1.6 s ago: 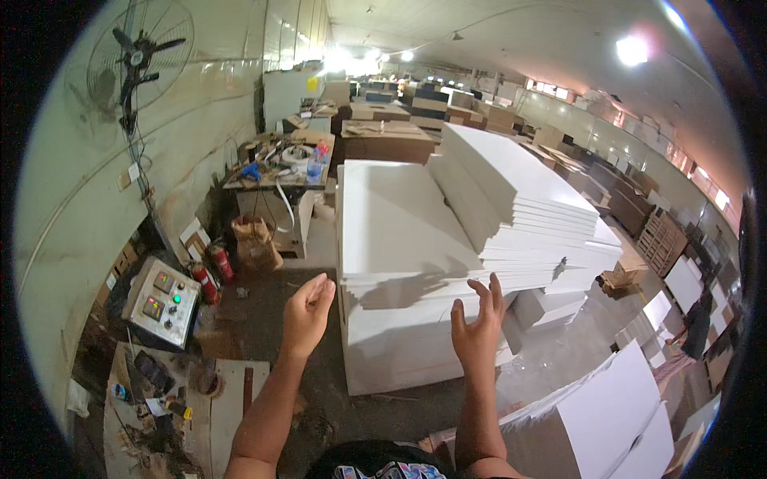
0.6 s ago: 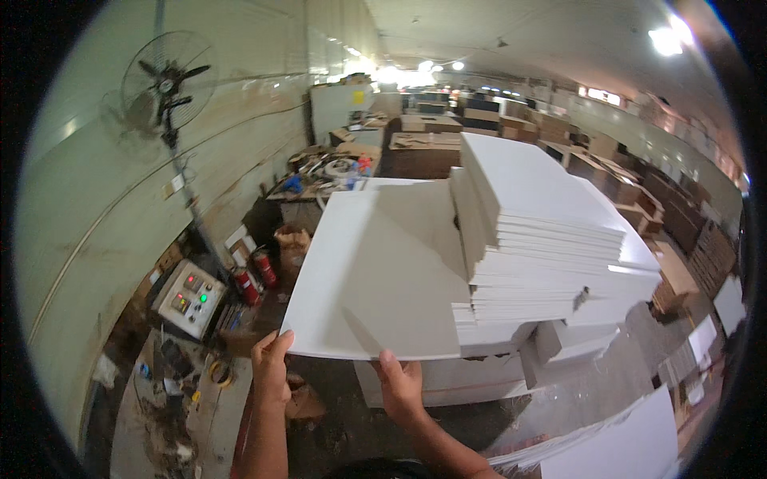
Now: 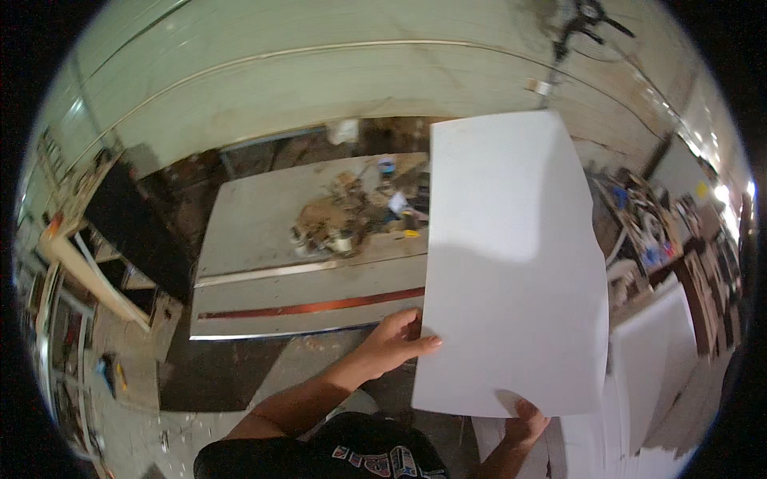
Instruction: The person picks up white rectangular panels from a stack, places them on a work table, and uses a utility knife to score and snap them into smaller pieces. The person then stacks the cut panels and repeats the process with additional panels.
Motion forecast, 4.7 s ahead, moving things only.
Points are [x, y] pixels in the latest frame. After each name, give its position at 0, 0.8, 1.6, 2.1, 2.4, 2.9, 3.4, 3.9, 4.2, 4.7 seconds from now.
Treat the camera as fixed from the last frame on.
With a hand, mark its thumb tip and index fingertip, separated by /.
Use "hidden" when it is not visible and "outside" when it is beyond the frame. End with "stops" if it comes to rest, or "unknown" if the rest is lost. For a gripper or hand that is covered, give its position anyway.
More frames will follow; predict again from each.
white notched panel: [509, 263] [293, 308] [286, 308] [283, 306] [282, 306] [262, 303] [250, 308] [226, 297] stops
yellow and black utility knife: [410, 224] [410, 224] [410, 224] [410, 224] [410, 224] [410, 224] [406, 223] [416, 251] [363, 312] [298, 277]
left hand: [441, 340]/[443, 318] [266, 338]/[266, 345] [295, 258]/[309, 259] [288, 265]/[299, 258] [288, 263]/[299, 256] [339, 334]/[329, 313] [291, 379]/[287, 346] [230, 374]/[225, 339] [221, 357]/[223, 327] [296, 295]/[291, 273]
right hand: [525, 394]/[532, 378] [383, 315]/[381, 319] [358, 322]/[378, 335] [356, 320]/[372, 336] [357, 321]/[370, 335] [332, 356]/[336, 355] [406, 238]/[414, 228] [413, 259]/[422, 256] [363, 319]/[368, 312] [302, 284]/[305, 272]

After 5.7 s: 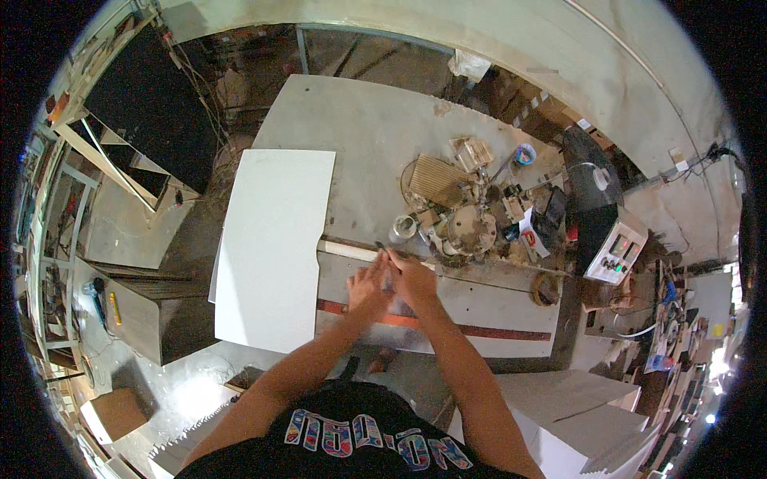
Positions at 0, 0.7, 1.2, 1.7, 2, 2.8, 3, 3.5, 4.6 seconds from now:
yellow and black utility knife: [391, 260] [429, 271] [413, 268] [407, 292] [384, 320] [403, 349] [406, 344] [405, 356] [440, 383]
left hand: [387, 295]/[384, 256] [421, 304]/[422, 265] [408, 305]/[405, 261] [400, 291]/[387, 276] [379, 294]/[376, 301] [202, 205]/[214, 207] [195, 202]/[205, 199] [380, 259]/[386, 265] [419, 233]/[422, 237]
right hand: [390, 266]/[389, 251] [425, 276]/[426, 264] [408, 271]/[410, 255] [404, 301]/[410, 282] [383, 329]/[387, 310] [400, 349]/[401, 337] [421, 338]/[401, 330] [422, 349]/[404, 340] [453, 378]/[437, 376]

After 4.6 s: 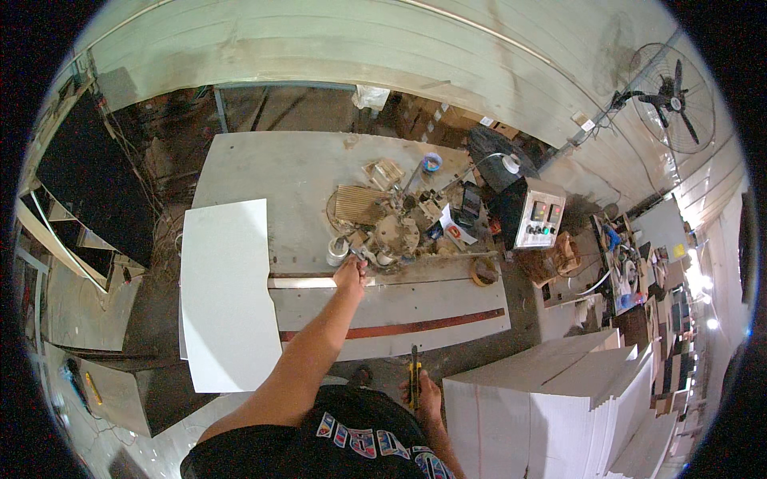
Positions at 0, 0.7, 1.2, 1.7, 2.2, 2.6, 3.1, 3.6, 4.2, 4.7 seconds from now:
yellow and black utility knife: [415, 380] [415, 378] [410, 370] [419, 378] [399, 365] [361, 321] [348, 288] [345, 292] [350, 308] [348, 308]
left hand: [353, 256]/[357, 259] [348, 265]/[353, 269] [353, 253]/[358, 257] [352, 254]/[356, 259] [266, 250]/[270, 257] [278, 285]/[259, 271] [338, 307]/[335, 284] [330, 298]/[321, 280] [329, 299]/[326, 295] [325, 300]/[322, 299]
right hand: [425, 372]/[410, 376] [424, 371]/[409, 378] [417, 366]/[407, 368] [426, 375]/[414, 380] [400, 361]/[394, 362] [359, 326]/[365, 310] [346, 292]/[354, 279] [343, 295]/[350, 283] [349, 315]/[351, 298] [351, 315]/[350, 299]

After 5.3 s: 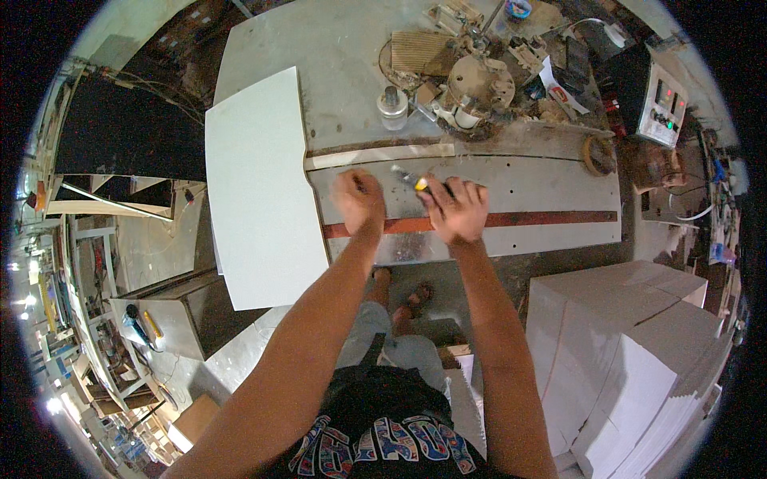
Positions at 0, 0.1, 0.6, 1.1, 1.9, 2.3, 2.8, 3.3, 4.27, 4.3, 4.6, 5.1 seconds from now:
yellow and black utility knife: [423, 186] [430, 179] [426, 174] [408, 155] [405, 152] [407, 155] [410, 155] [411, 155] [416, 152] [417, 152] [425, 182] [421, 202]
left hand: [373, 175]/[370, 179] [369, 178]/[366, 179] [395, 180]/[390, 175] [395, 185]/[398, 159] [393, 182]/[393, 155] [395, 181]/[395, 157] [397, 182]/[399, 158] [395, 183]/[399, 157] [398, 181]/[402, 157] [398, 181]/[401, 157] [409, 178]/[398, 166] [406, 182]/[399, 180]
right hand: [425, 194]/[426, 174] [431, 189]/[437, 169] [427, 183]/[434, 163] [407, 164]/[418, 147] [402, 158]/[413, 144] [405, 161]/[415, 145] [408, 160]/[418, 146] [408, 160]/[419, 147] [414, 159]/[427, 146] [415, 159]/[429, 146] [423, 190]/[434, 173] [416, 211]/[428, 192]

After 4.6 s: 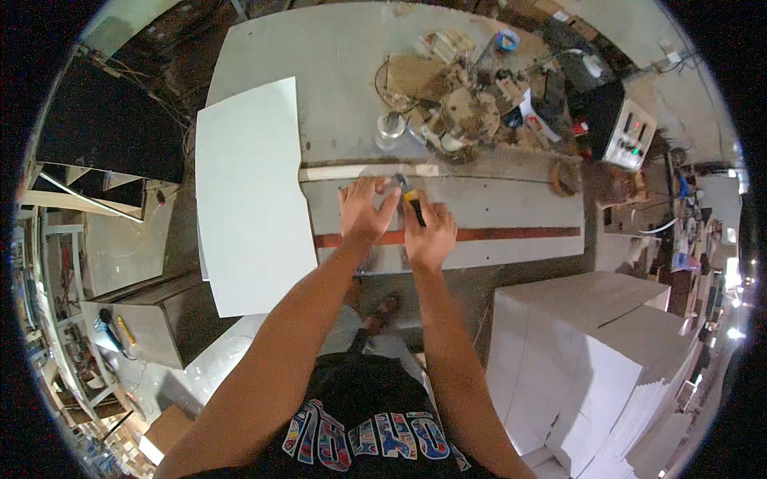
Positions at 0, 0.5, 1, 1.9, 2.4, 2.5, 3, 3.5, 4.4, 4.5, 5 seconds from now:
yellow and black utility knife: [411, 199] [405, 217] [407, 217] [457, 218] [456, 216] [457, 216] [457, 215] [456, 214] [467, 211] [493, 206] [521, 134]
left hand: [396, 195]/[386, 182] [392, 198]/[386, 196] [380, 184]/[379, 186] [395, 202]/[393, 208] [341, 158]/[368, 147] [340, 158]/[366, 147] [340, 158]/[366, 149] [351, 152]/[366, 145] [290, 200]/[289, 199] [254, 228]/[243, 223] [240, 268]/[207, 286]
right hand: [408, 206]/[420, 191] [402, 225]/[413, 208] [406, 229]/[412, 209] [449, 224]/[461, 207] [451, 223]/[461, 207] [451, 222]/[462, 207] [451, 222]/[461, 205] [451, 223]/[462, 206] [459, 218]/[475, 203] [485, 210]/[500, 200] [517, 142]/[523, 124]

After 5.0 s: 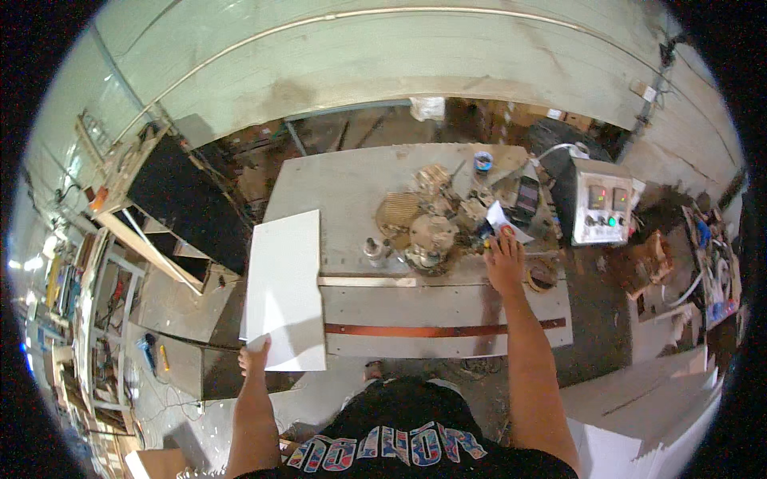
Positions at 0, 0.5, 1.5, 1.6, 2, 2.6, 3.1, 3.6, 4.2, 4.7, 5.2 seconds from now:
white notched panel: [285, 291] [307, 313] [321, 310] [322, 309] [318, 308] [320, 308] [349, 326] [454, 350] [459, 342] [422, 325] [387, 315]
left hand: [271, 341]/[243, 348] [317, 379]/[293, 367] [266, 301]/[243, 295] [265, 303]/[245, 296] [263, 303]/[246, 295] [265, 304]/[248, 294] [286, 321]/[268, 311] [388, 346]/[363, 332] [383, 337]/[359, 333] [350, 326]/[328, 326] [317, 313]/[298, 308]
right hand: [489, 250]/[493, 234] [468, 318]/[474, 302] [447, 345]/[473, 337] [447, 342]/[476, 338] [441, 345]/[472, 339] [415, 350]/[442, 343] [424, 376]/[450, 361] [528, 397]/[547, 382] [532, 379]/[551, 363] [506, 371]/[526, 356] [474, 373]/[497, 356]

